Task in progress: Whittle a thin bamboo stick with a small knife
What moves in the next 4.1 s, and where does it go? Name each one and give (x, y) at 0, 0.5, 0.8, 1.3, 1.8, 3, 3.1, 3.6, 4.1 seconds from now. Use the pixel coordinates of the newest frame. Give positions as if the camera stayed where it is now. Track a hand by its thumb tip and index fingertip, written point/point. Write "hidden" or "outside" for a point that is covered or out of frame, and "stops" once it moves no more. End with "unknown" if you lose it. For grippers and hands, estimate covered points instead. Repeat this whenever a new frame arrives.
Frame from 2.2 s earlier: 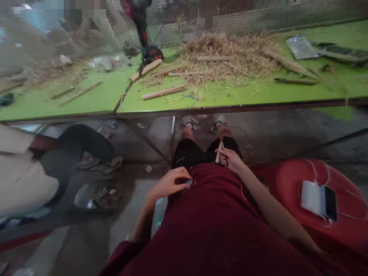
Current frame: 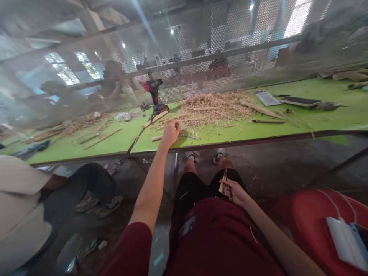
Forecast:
left hand: (179, 126)/(179, 126) (179, 123)/(177, 129) (177, 123)/(177, 126) (176, 125)/(176, 119) stops

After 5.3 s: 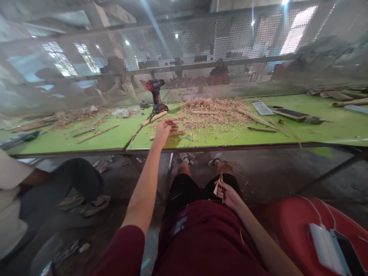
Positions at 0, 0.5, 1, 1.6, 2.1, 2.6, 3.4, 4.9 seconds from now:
left hand: (173, 125)/(172, 122) (178, 132)/(177, 125) (179, 130)/(179, 127) (169, 135)/(174, 135) (174, 136)/(177, 139) (177, 139)/(177, 141) (172, 125)/(172, 124) (169, 127)/(168, 126)

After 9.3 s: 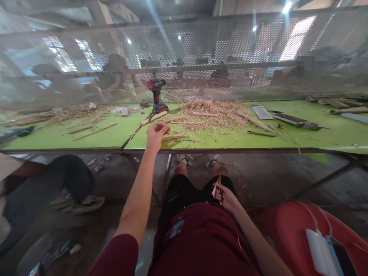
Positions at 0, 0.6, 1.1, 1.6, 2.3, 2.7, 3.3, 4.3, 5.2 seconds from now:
left hand: (171, 124)/(164, 126) (174, 128)/(169, 128) (173, 127)/(169, 127) (171, 126)/(168, 125) (173, 126)/(169, 126) (172, 127)/(169, 127) (173, 127)/(168, 127) (172, 129)/(171, 129) (172, 130)/(170, 130)

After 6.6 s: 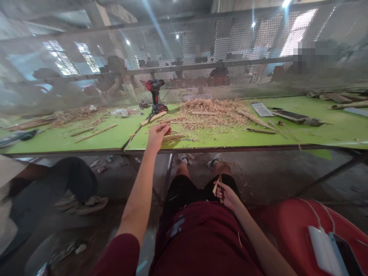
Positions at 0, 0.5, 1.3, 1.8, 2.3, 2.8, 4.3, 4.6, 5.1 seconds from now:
thin bamboo stick: (216, 186) (215, 187) (217, 187) (216, 186) (216, 188) (214, 180) (200, 167) (202, 168) (209, 176)
small carving knife: (221, 185) (221, 185) (222, 185) (221, 184) (221, 185) (218, 172) (201, 185) (203, 182) (242, 159)
left hand: (171, 125)/(170, 125) (171, 123)/(169, 127) (171, 123)/(170, 126) (175, 102)/(176, 102) (173, 129)/(174, 131) (199, 178)/(202, 177) (201, 184)/(201, 196) (203, 184)/(204, 194) (208, 194)/(205, 207)
right hand: (215, 182)/(215, 184) (214, 182)/(215, 183) (216, 182)/(216, 184) (214, 181)/(216, 184) (215, 182)/(216, 184) (212, 180)/(212, 187) (206, 187)/(200, 182) (209, 183)/(204, 179) (244, 164)/(240, 162)

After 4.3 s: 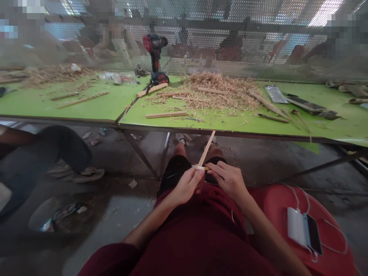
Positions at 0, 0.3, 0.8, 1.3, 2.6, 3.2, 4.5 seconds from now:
thin bamboo stick: (206, 151) (208, 152) (214, 161) (212, 156) (214, 160) (215, 161) (217, 167)
small carving knife: (204, 168) (206, 166) (250, 146) (209, 170) (210, 175) (214, 170) (224, 168)
left hand: (206, 168)/(203, 179) (208, 169)/(206, 177) (213, 178)/(206, 189) (211, 174)/(207, 181) (210, 177)/(209, 186) (210, 175)/(206, 185) (206, 183)/(200, 191)
right hand: (209, 170)/(202, 165) (212, 168)/(206, 163) (253, 152)/(247, 149) (215, 173)/(211, 168) (216, 177)/(209, 175) (221, 172)/(217, 167) (231, 171)/(226, 168)

